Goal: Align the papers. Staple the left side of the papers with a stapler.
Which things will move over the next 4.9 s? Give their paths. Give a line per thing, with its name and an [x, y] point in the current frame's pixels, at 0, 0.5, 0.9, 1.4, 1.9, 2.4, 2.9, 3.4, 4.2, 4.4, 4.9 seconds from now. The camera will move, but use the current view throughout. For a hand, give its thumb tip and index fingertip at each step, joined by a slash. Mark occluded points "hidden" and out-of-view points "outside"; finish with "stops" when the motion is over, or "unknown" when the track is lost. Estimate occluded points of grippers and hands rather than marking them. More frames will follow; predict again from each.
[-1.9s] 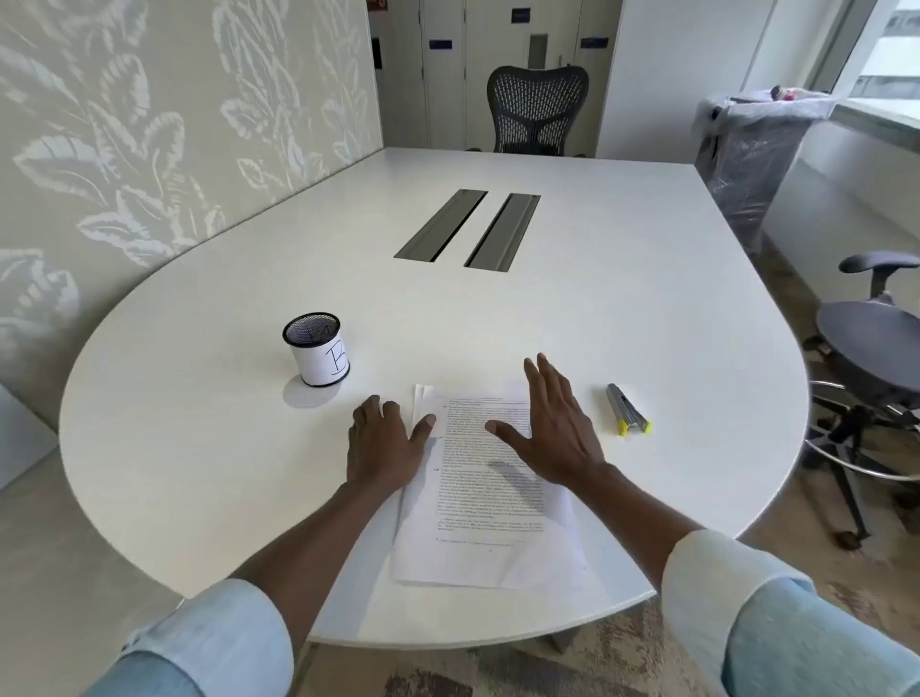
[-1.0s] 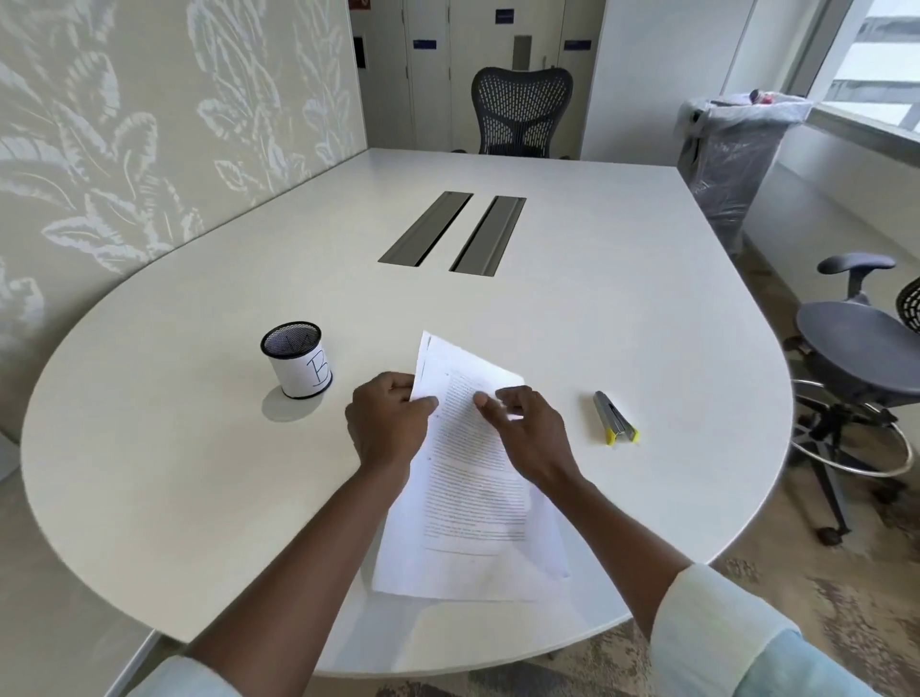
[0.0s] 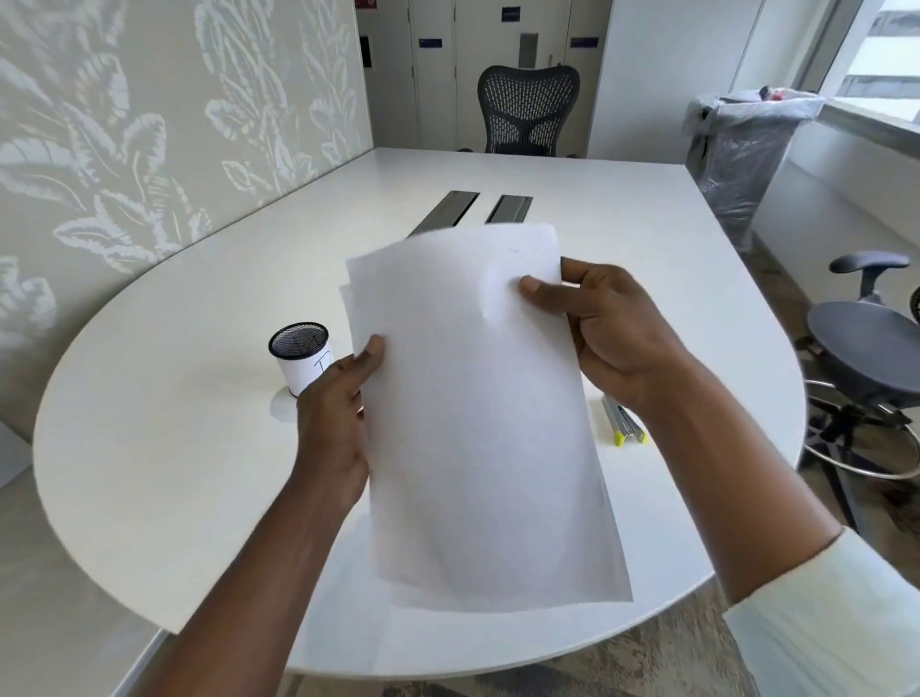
stack of white papers: [482, 424] [478, 517] [495, 532] [516, 540] [510, 545] stops
gray and yellow stapler: [622, 421] [622, 421] [622, 421] [622, 421] [610, 404] [506, 422] [484, 434] stops
left hand: [389, 344]/[393, 349] [413, 458]/[400, 473] [430, 421]/[385, 409] [477, 422]/[461, 433] [465, 437]/[455, 448] [461, 438]/[456, 446] [457, 436]/[454, 442] [455, 435]/[451, 441] [457, 437]/[456, 440] stops
right hand: [523, 293]/[506, 282] [510, 431]/[517, 430] [511, 437]/[538, 434] [513, 421]/[523, 413] [604, 401]/[611, 399] [505, 404]/[490, 408] [474, 434]/[472, 423] [476, 444]/[467, 424] [480, 445]/[473, 429] [481, 446]/[471, 428] [474, 440]/[469, 427]

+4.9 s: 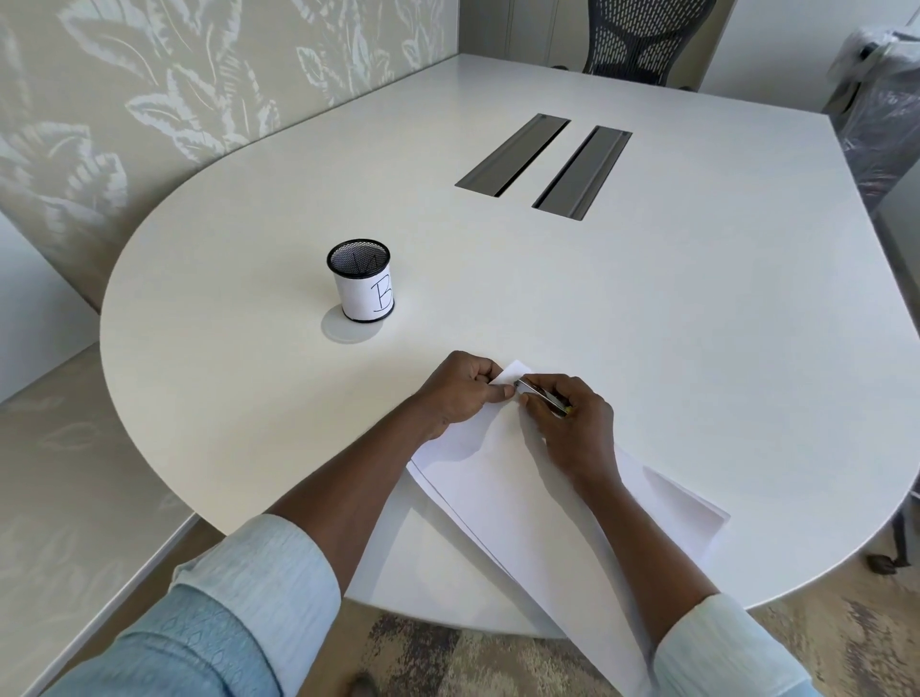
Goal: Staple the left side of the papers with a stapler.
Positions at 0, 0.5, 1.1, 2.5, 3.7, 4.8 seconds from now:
stack of white papers: [546, 514] [547, 515] [547, 517] [548, 514] [568, 495] [576, 494]

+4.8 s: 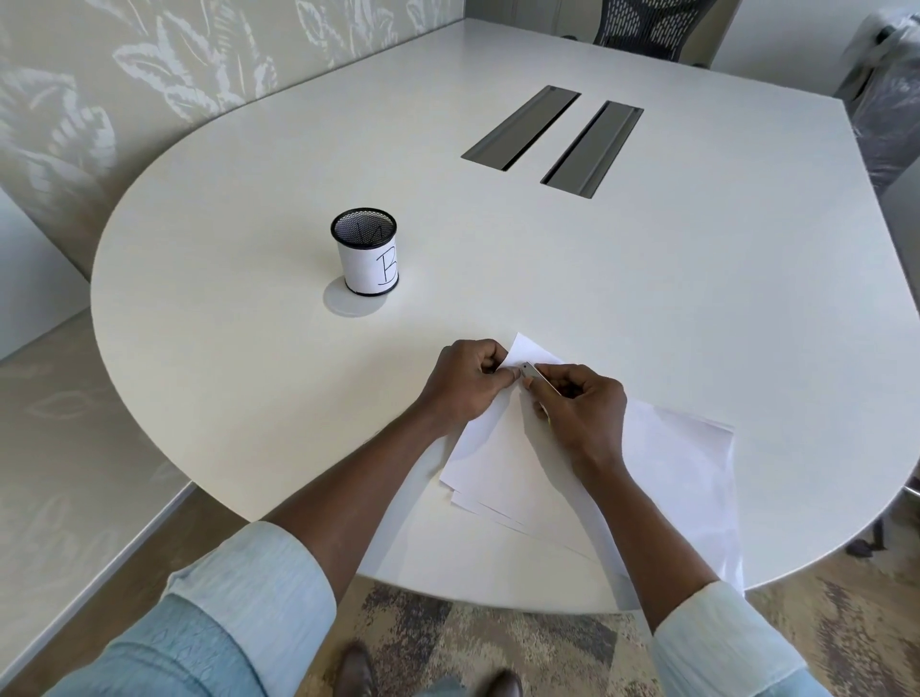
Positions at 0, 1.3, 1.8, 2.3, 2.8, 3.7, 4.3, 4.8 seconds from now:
gray and yellow stapler: [540, 384] [551, 378] [549, 385] [552, 368] [553, 375] stops
right hand: [532, 378]/[534, 376] [534, 368]/[542, 375] [540, 359]/[545, 366] [544, 373]/[548, 369] [536, 381]/[540, 373] stops

